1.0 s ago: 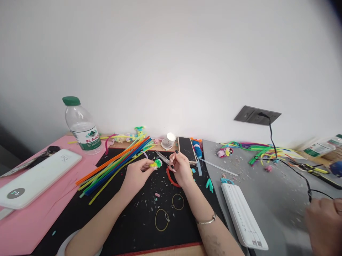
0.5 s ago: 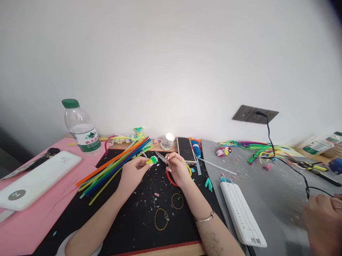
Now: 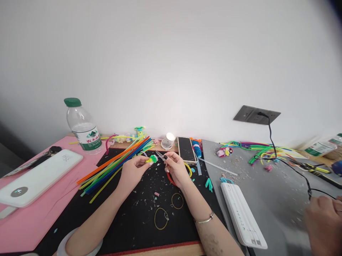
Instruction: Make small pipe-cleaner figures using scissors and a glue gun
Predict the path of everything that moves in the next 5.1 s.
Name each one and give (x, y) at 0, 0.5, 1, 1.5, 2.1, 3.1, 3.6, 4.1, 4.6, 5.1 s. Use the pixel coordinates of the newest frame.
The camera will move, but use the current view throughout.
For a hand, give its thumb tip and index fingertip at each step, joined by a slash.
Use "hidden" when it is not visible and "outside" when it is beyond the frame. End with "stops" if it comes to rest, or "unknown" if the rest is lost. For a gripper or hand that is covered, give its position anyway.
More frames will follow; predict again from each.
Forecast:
small green and yellow pipe-cleaner figure: (152, 159) (153, 159) (153, 159) (153, 159) (154, 160) (158, 170) (158, 171) (158, 171) (159, 169) (157, 166)
left hand: (153, 163)/(150, 162) (153, 163)/(150, 161) (154, 163)/(151, 161) (153, 163)/(151, 161) (154, 164)/(151, 162) (157, 172)/(157, 173) (157, 172)/(157, 174) (157, 174)/(159, 170) (156, 171)/(158, 170) (155, 169)/(155, 167)
right hand: (166, 158)/(167, 157) (165, 159)/(162, 159) (166, 160)/(159, 158) (167, 162)/(168, 164) (166, 160)/(164, 158) (160, 163)/(161, 166) (160, 164)/(162, 167) (160, 163)/(163, 167) (170, 155)/(168, 159) (223, 175)/(218, 163)

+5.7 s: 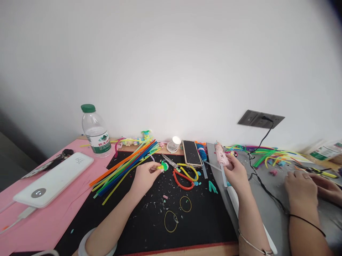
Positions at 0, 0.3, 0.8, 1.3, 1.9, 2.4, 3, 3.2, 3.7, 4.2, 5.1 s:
small green and yellow pipe-cleaner figure: (164, 167) (163, 167) (163, 168) (163, 168) (164, 165) (163, 164) (162, 161) (163, 163) (170, 169) (170, 175) (170, 173)
pink hot glue gun: (208, 164) (201, 156) (184, 168) (185, 168) (186, 168) (200, 162) (214, 157) (217, 163) (215, 164) (218, 167) (218, 167)
left hand: (162, 170)/(162, 168) (162, 170)/(161, 168) (162, 172)/(162, 170) (162, 171)/(162, 168) (162, 170)/(163, 166) (163, 170)/(162, 165) (162, 166)/(160, 162) (162, 168)/(162, 163) (164, 172)/(169, 170) (167, 175)/(173, 176) (166, 175)/(170, 172)

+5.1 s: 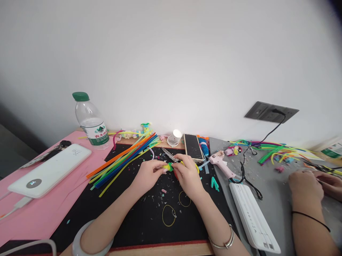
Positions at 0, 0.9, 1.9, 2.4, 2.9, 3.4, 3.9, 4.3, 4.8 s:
small green and yellow pipe-cleaner figure: (169, 167) (164, 159) (164, 158) (164, 158) (163, 157) (168, 162) stops
left hand: (166, 169)/(169, 166) (163, 161)/(162, 158) (159, 161)/(160, 159) (159, 159)/(161, 158) (159, 158)/(160, 157) (166, 162)/(165, 161) (167, 164)/(166, 163) (167, 165)/(166, 162) (167, 166)/(163, 161)
right hand: (177, 165)/(170, 167) (170, 169)/(163, 161) (169, 168)/(162, 161) (168, 168)/(161, 162) (169, 169)/(161, 165) (173, 166)/(169, 157) stops

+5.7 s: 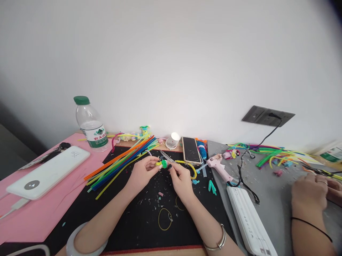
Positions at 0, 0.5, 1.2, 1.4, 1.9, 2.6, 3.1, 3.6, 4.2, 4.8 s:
right hand: (171, 166)/(164, 163) (171, 167)/(163, 163) (172, 168)/(164, 163) (172, 168)/(164, 163) (173, 167)/(166, 161) (169, 173)/(163, 159) (168, 174)/(163, 158) (168, 175)/(163, 157) (179, 164)/(176, 156) (179, 162)/(178, 158)

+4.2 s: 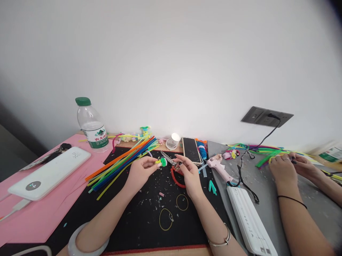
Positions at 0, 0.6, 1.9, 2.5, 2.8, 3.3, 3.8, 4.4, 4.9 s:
right hand: (179, 164)/(176, 156) (180, 163)/(179, 158) (175, 173)/(171, 166) (174, 168)/(168, 164) (173, 168)/(168, 164) (170, 169)/(166, 163) stops

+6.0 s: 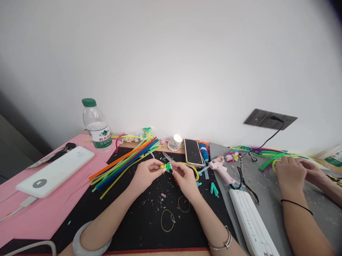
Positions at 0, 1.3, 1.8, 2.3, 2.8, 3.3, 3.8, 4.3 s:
small green and yellow pipe-cleaner figure: (167, 168) (168, 166) (169, 169) (177, 163) (165, 155) (156, 157) (156, 154) (163, 160)
left hand: (166, 170)/(164, 167) (164, 169)/(165, 165) (166, 172)/(166, 167) (159, 163)/(156, 161) (149, 154)/(152, 158) (146, 152)/(149, 156) (146, 151)/(148, 155) (163, 163)/(161, 155)
right hand: (172, 171)/(169, 164) (173, 169)/(170, 163) (173, 171)/(171, 163) (180, 167)/(178, 159) (169, 160)/(163, 151) (165, 157)/(153, 150) (160, 157)/(152, 151) (164, 163)/(162, 153)

